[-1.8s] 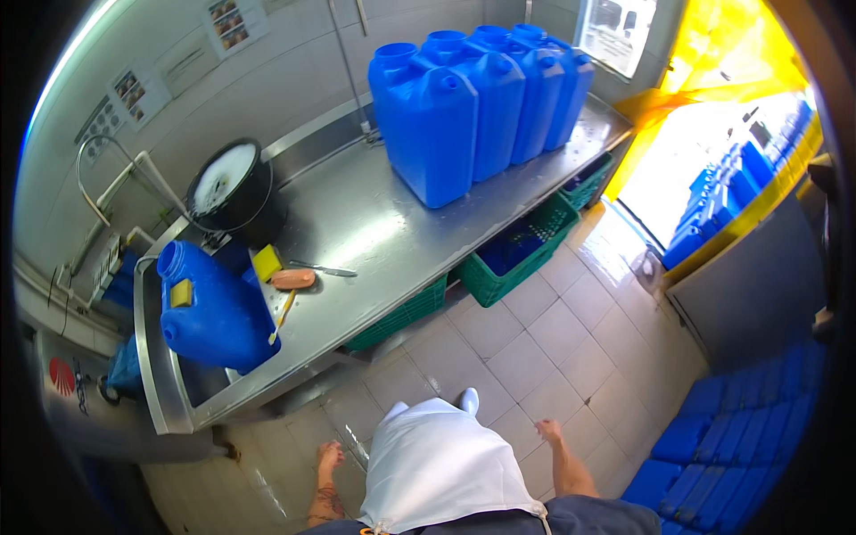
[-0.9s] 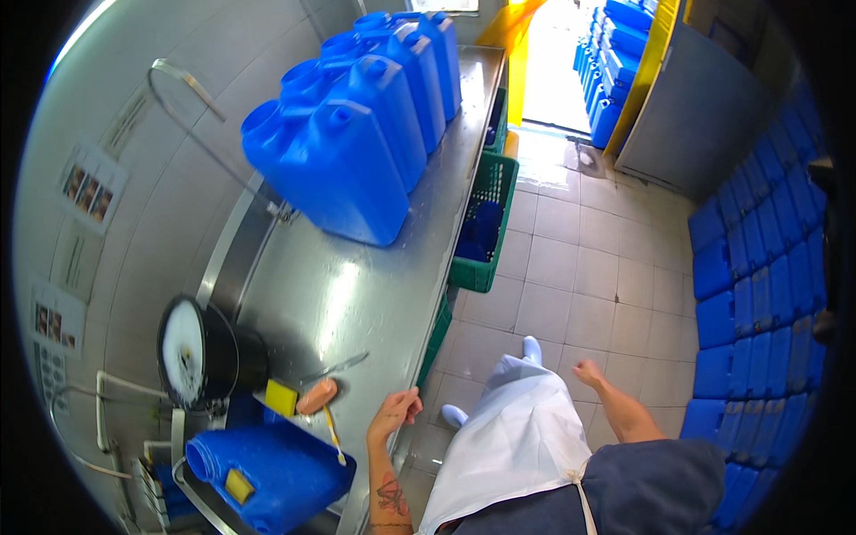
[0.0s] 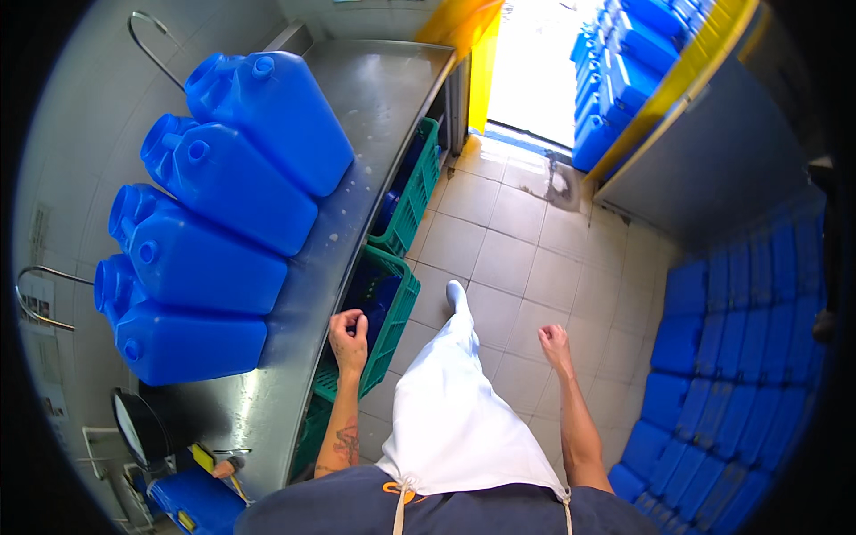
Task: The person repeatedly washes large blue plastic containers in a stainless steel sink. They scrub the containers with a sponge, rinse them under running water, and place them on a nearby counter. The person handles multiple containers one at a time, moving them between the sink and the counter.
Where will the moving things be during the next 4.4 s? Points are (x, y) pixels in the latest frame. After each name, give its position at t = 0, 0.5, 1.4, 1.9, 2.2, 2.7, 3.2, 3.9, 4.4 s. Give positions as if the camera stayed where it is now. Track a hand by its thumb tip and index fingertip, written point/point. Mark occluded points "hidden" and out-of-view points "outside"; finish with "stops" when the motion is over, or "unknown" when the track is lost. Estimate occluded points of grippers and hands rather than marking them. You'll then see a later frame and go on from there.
left hand: (365, 319)/(360, 315) (365, 258)/(348, 258) (394, 247)/(366, 284) (396, 250)/(369, 288) (390, 248)/(361, 282) (377, 223)/(355, 240) (448, 373)/(437, 371) (528, 466)/(534, 445) outside
right hand: (539, 333)/(543, 334) (444, 184)/(445, 183) (260, 148)/(261, 151) (258, 146)/(259, 149) (258, 145)/(256, 145) (336, 107)/(333, 104) (450, 217)/(456, 199) (336, 479)/(335, 479) (309, 509)/(306, 506)

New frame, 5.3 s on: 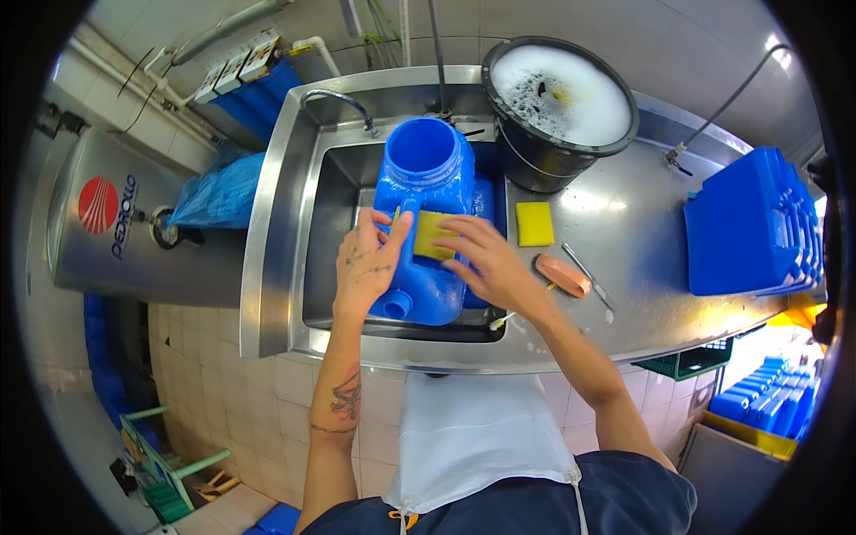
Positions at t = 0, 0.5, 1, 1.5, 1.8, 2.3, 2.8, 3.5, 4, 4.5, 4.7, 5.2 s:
large blue plastic container: (424, 225) (396, 229) (400, 226) (405, 226) (395, 226) (383, 230) (354, 253) (360, 248) (373, 245) (408, 210) (417, 205) (392, 215)
yellow scrubbing sponge: (435, 235) (473, 192) (530, 106) (371, 263) (372, 221) (376, 239) (376, 287) (382, 177) (462, 264) (534, 108) (534, 130) (491, 185)
left hand: (402, 220)/(381, 228) (382, 225)/(381, 226) (346, 197)/(399, 220) (341, 199)/(408, 224) (339, 207)/(394, 224) (366, 233)/(357, 237) (284, 245)/(289, 254) (304, 245)/(306, 255) (310, 237)/(313, 249) (380, 197)/(379, 201) (397, 200)/(376, 198) (399, 204)/(380, 214)
right hand: (452, 266)/(446, 238) (499, 212)/(494, 184) (543, 128)/(528, 99) (410, 264)/(383, 245) (389, 280)/(368, 259) (377, 284)/(368, 277) (401, 276)/(403, 261) (388, 189)/(387, 188) (451, 267)/(455, 260) (534, 121)/(531, 108) (536, 131)/(530, 126) (489, 197)/(489, 165)

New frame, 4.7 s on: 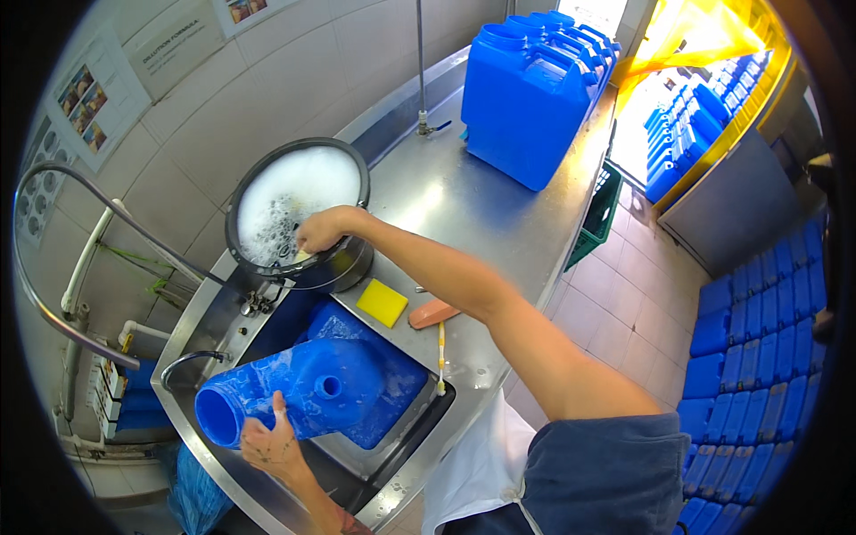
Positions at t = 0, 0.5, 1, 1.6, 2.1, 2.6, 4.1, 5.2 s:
large blue plastic container: (294, 391) (291, 413) (327, 429) (309, 435) (307, 445) (305, 440) (313, 449) (323, 460)
yellow scrubbing sponge: (304, 251) (311, 337) (300, 453) (310, 498) (296, 332) (311, 464) (338, 371) (346, 457)
left hand: (280, 402)/(269, 414) (285, 403)/(284, 419) (303, 532)/(306, 514) (290, 525)/(295, 511) (277, 532)/(291, 513) (256, 518)/(293, 523) (275, 530)/(304, 530) (245, 498)/(269, 494)
right hand: (305, 250)/(301, 248) (321, 343)/(298, 321) (312, 387)/(297, 381) (329, 501)/(310, 496) (295, 349)/(283, 352) (312, 450)/(299, 450) (342, 397)/(339, 388) (363, 446)/(346, 450)

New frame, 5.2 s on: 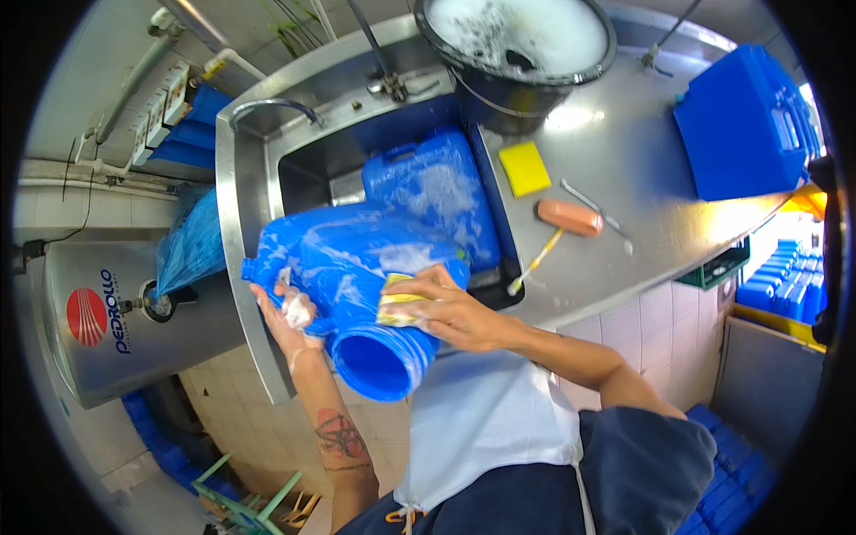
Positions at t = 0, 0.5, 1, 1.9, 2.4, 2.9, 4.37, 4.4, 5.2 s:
large blue plastic container: (361, 284) (359, 293) (355, 292) (366, 307) (361, 362) (366, 375) (353, 347) (355, 352) (377, 370)
yellow scrubbing sponge: (397, 301) (454, 251) (456, 253) (470, 243) (440, 279) (432, 304) (352, 230) (350, 251) (445, 274)
left hand: (247, 280)/(276, 288) (241, 293)/(269, 304) (241, 296)/(268, 311) (316, 376)/(305, 370) (361, 451)/(333, 441) (360, 468)/(338, 450) (330, 449)/(323, 428) (332, 451)/(325, 430) (321, 459)/(324, 448)
right hand: (426, 302)/(401, 293) (457, 260)/(451, 247) (465, 274)/(453, 262) (470, 245)/(469, 232) (450, 283)/(441, 270) (446, 313)/(431, 305) (359, 270)/(340, 255) (363, 268)/(344, 255) (456, 274)/(437, 271)

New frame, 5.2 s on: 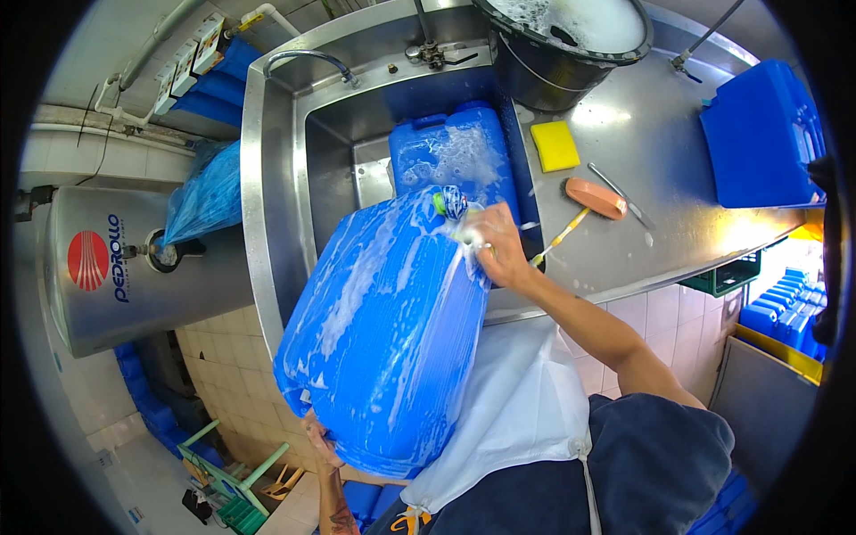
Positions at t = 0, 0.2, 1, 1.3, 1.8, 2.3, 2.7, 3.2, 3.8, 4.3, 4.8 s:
large blue plastic container: (385, 334) (383, 330) (353, 310) (342, 302) (318, 297) (332, 286) (352, 277) (399, 253) (394, 257) (399, 270) (400, 259)
yellow scrubbing sponge: (469, 235) (472, 236) (333, 155) (340, 148) (303, 312) (383, 290) (420, 311) (397, 343) (422, 294) (423, 302) (438, 320)
left hand: (314, 424)/(318, 413) (316, 427)/(323, 412) (332, 425)/(370, 410) (333, 425)/(368, 405) (308, 380)/(360, 368) (323, 348)/(375, 340) (334, 319)/(380, 324) (309, 324)/(400, 283) (311, 339)/(418, 274) (335, 355)/(418, 289) (408, 326)/(397, 301)
right hand: (481, 237)/(462, 231) (481, 238)/(464, 223) (332, 187)/(322, 186) (342, 179)/(324, 179) (328, 338)/(288, 330) (411, 304)/(381, 306) (445, 333)/(418, 330) (441, 356)/(409, 347) (455, 344)/(416, 340) (451, 328)/(432, 322) (436, 324)/(430, 329)

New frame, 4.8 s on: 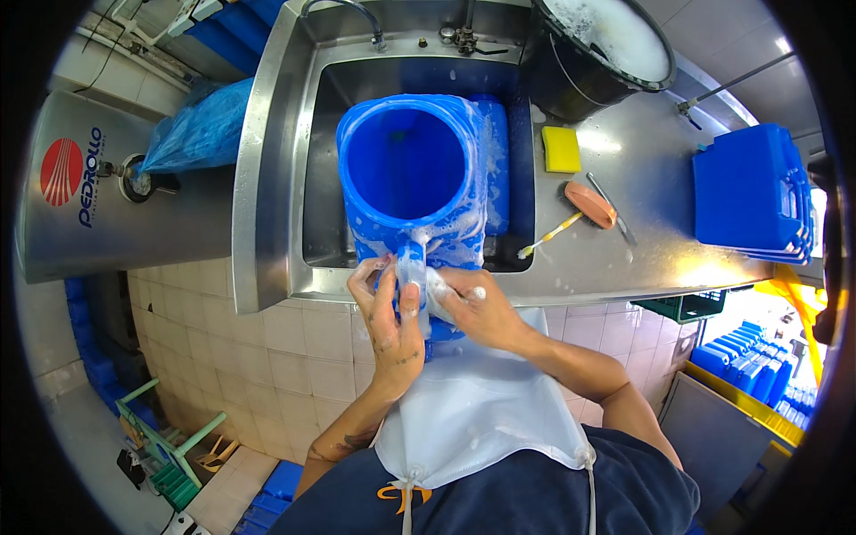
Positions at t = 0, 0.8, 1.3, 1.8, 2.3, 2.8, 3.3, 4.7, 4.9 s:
large blue plastic container: (415, 214) (414, 212) (400, 179) (405, 195) (419, 175) (415, 199) (417, 177) (388, 153) (387, 146)
yellow scrubbing sponge: (439, 286) (449, 289) (452, 268) (475, 252) (497, 239) (510, 240) (525, 191) (587, 48) (587, 48)
left hand: (412, 285)/(401, 259) (392, 258)/(406, 258) (350, 165)/(386, 180) (302, 165)/(320, 190) (340, 171)/(374, 205) (337, 173)/(374, 208) (329, 139)/(341, 180) (381, 148)/(387, 176) (383, 135)/(389, 165)
right hand: (438, 289)/(428, 295) (470, 309)/(445, 300) (465, 288)/(450, 285) (472, 272)/(474, 266) (487, 257)/(508, 249) (499, 253)/(518, 240) (504, 224)/(509, 204) (483, 82)/(487, 66) (489, 73)/(491, 72)

